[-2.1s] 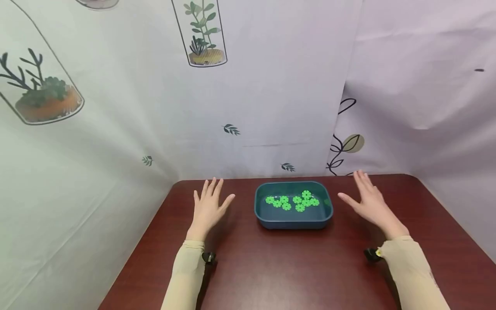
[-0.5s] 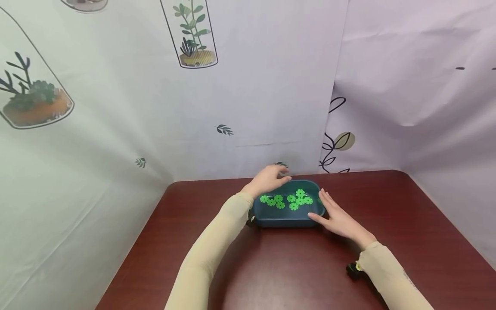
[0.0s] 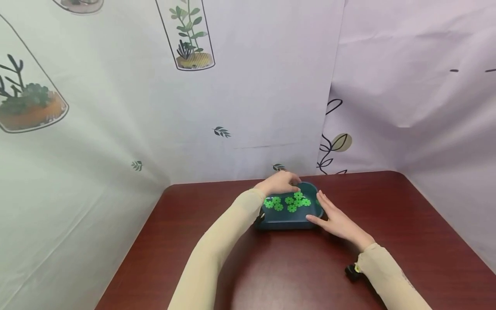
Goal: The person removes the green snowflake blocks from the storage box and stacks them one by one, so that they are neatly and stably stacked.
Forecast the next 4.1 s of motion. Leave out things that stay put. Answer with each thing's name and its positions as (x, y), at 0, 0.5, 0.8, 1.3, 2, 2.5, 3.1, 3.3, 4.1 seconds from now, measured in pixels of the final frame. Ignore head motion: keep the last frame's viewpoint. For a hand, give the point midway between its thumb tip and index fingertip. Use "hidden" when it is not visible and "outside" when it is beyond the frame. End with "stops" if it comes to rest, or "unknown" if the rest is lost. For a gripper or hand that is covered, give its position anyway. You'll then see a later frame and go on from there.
green snowflake block: (298, 195) (298, 195) hidden hidden hidden (293, 191) (266, 174) (253, 171) (231, 190)
left hand: (299, 187) (304, 197) (303, 202) (296, 205) (291, 208) (293, 193) (266, 177) (253, 172) (230, 192)

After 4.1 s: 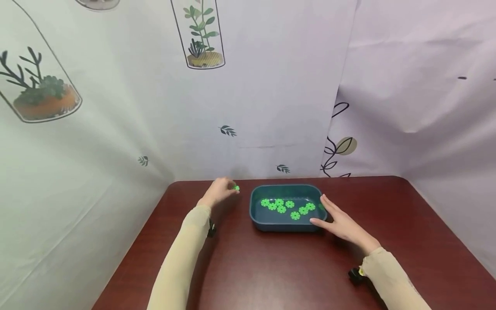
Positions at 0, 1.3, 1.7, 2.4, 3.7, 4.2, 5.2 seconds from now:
green snowflake block: (236, 189) (235, 198) stops
left hand: (234, 191) (233, 200) (234, 192) (265, 170) (308, 200) (308, 208) (309, 213)

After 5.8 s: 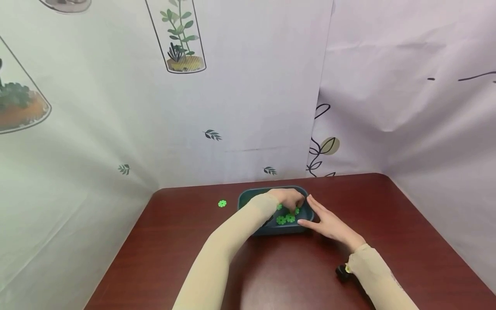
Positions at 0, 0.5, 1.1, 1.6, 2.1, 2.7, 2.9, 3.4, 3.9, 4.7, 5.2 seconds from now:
green snowflake block: (296, 211) (291, 209) (285, 196) (272, 184) (243, 174) (206, 172) (200, 177) (203, 190) (207, 206) (206, 206) (210, 203)
left hand: (296, 214) (293, 210) (285, 194) (271, 181) (241, 172) (202, 170) (195, 175) (198, 188) (201, 205) (201, 206) (203, 203)

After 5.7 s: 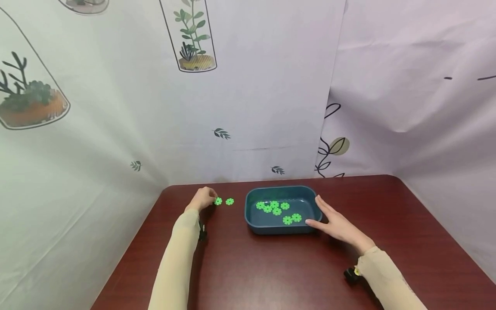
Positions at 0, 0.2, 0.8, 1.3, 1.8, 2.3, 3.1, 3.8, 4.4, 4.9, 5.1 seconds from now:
green snowflake block: (218, 201) (218, 201) (218, 201) (218, 201) (219, 200) (220, 201) (219, 202) (230, 200) stops
left hand: (211, 200) (211, 200) (211, 200) (210, 200) (215, 202) (214, 204) (213, 202) (224, 198) (224, 198) (230, 185) (242, 178)

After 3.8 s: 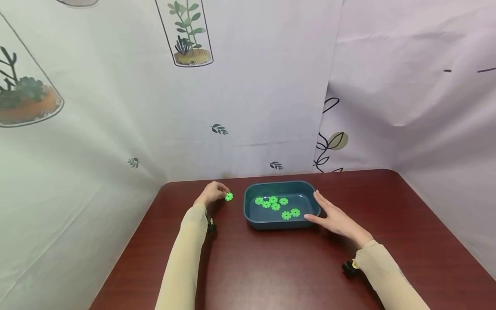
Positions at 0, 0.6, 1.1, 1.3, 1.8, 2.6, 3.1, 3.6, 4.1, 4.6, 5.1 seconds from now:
green snowflake block: (284, 201) (284, 201) (284, 201) (284, 201) (284, 201) (284, 201) (284, 201) (284, 206) (284, 206) (283, 202) (274, 178)
left hand: (223, 195) (223, 195) (228, 181) (240, 175) (277, 179) (289, 198) (287, 204) (282, 207) (282, 209) (282, 202) (270, 175)

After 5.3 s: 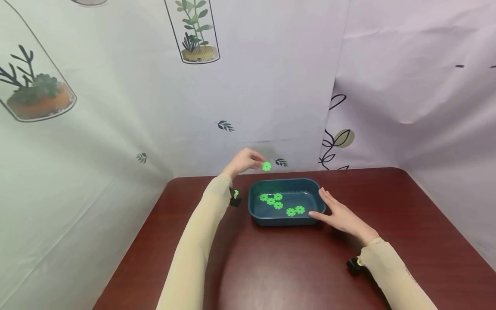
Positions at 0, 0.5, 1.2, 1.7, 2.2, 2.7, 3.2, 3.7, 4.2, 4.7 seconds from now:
green snowflake block: (267, 166) (239, 172) (234, 192) stops
green snowflake block: (300, 209) (300, 209) (300, 209) (300, 209) (300, 209) (300, 209) (300, 209) (300, 209) (300, 209) (305, 218)
left hand: (262, 164) (232, 170) (226, 190) (225, 191) (226, 190) (240, 178) (287, 184) (305, 208) (304, 216) (301, 220)

